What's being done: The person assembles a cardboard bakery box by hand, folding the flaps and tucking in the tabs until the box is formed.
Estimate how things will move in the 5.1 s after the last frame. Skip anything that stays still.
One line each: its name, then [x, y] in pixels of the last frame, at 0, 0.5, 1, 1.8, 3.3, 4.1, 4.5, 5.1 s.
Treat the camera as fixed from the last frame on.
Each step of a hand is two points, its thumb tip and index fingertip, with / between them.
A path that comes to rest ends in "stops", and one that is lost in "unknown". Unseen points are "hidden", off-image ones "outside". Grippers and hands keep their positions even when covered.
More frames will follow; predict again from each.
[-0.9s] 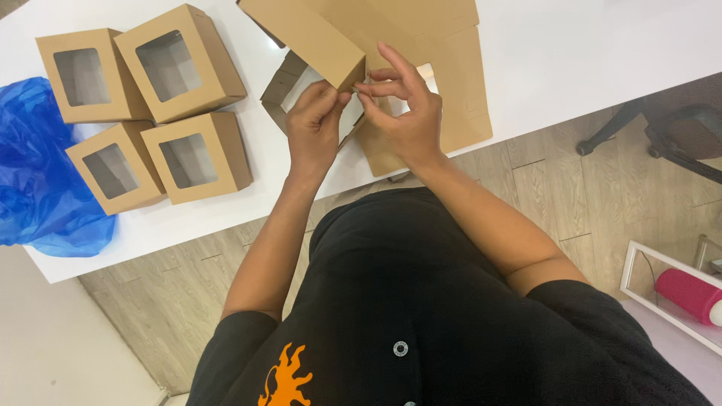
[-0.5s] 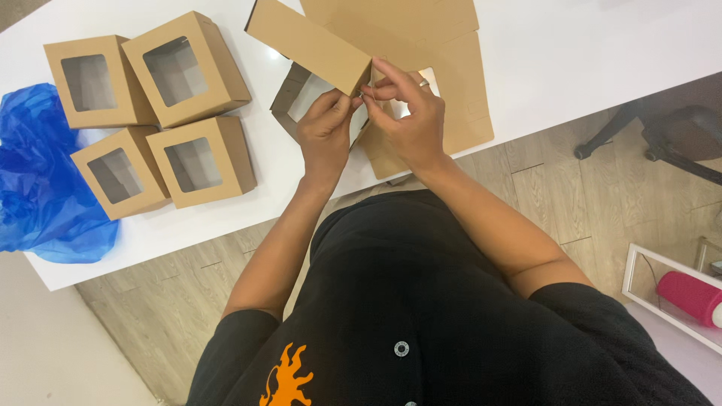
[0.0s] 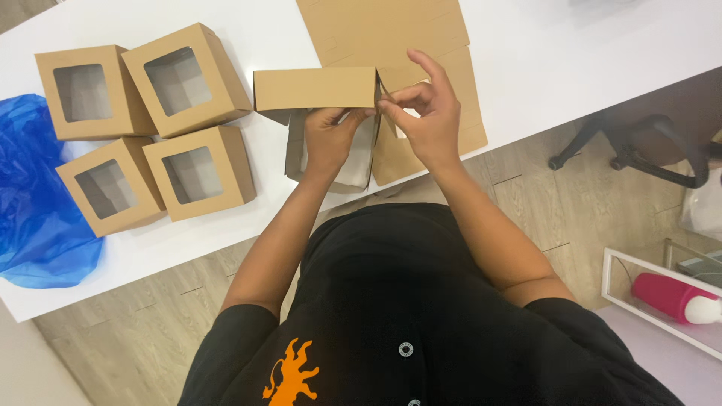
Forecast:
brown cardboard window box: [323, 118] [314, 115] [356, 125] [361, 159] [313, 132] [322, 138] [303, 132] [310, 134]
left hand: [372, 108]/[371, 103] [348, 123]/[361, 117] [390, 102]/[399, 118] [317, 186]/[316, 184] [300, 165]/[284, 145] [311, 155]/[304, 154] [288, 157]/[269, 140] [293, 155]/[276, 150]
right hand: [380, 103]/[410, 52] [357, 131]/[373, 88] [398, 116]/[410, 70] [413, 134]/[399, 109] [341, 129]/[347, 98] [345, 107]/[356, 123] [339, 144]/[353, 112] [350, 138]/[362, 131]

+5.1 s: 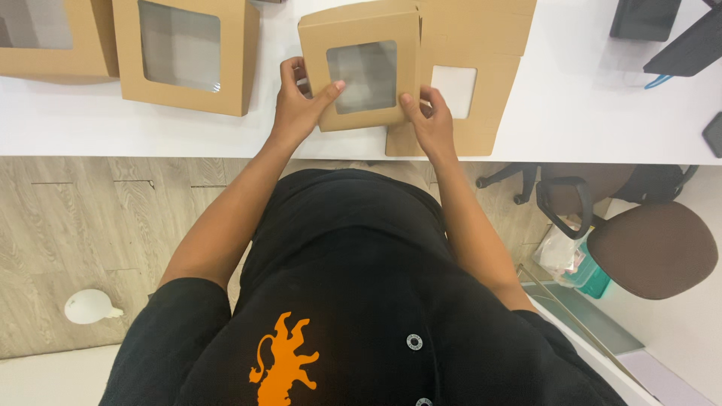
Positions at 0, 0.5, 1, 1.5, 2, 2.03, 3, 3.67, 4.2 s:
brown cardboard window box: [361, 68] [372, 80] [376, 77] [390, 93] [445, 116] [451, 118] [463, 172] [325, 126] [240, 84]
left hand: [341, 84]/[310, 66] [352, 102]/[334, 70] [362, 130]/[315, 40] [346, 90]/[333, 49] [412, 127]/[392, 67] [418, 130]/[398, 70] [435, 182]/[406, 135] [259, 94]/[251, 60] [142, 40]/outside
right hand: [405, 94]/[408, 90] [417, 62]/[427, 37] [422, 90]/[445, 31] [454, 91]/[486, 41] [503, 126]/[513, 75] [508, 125]/[517, 75] [520, 148]/[522, 83] [382, 72]/[384, 39] [281, 52]/[276, 5]

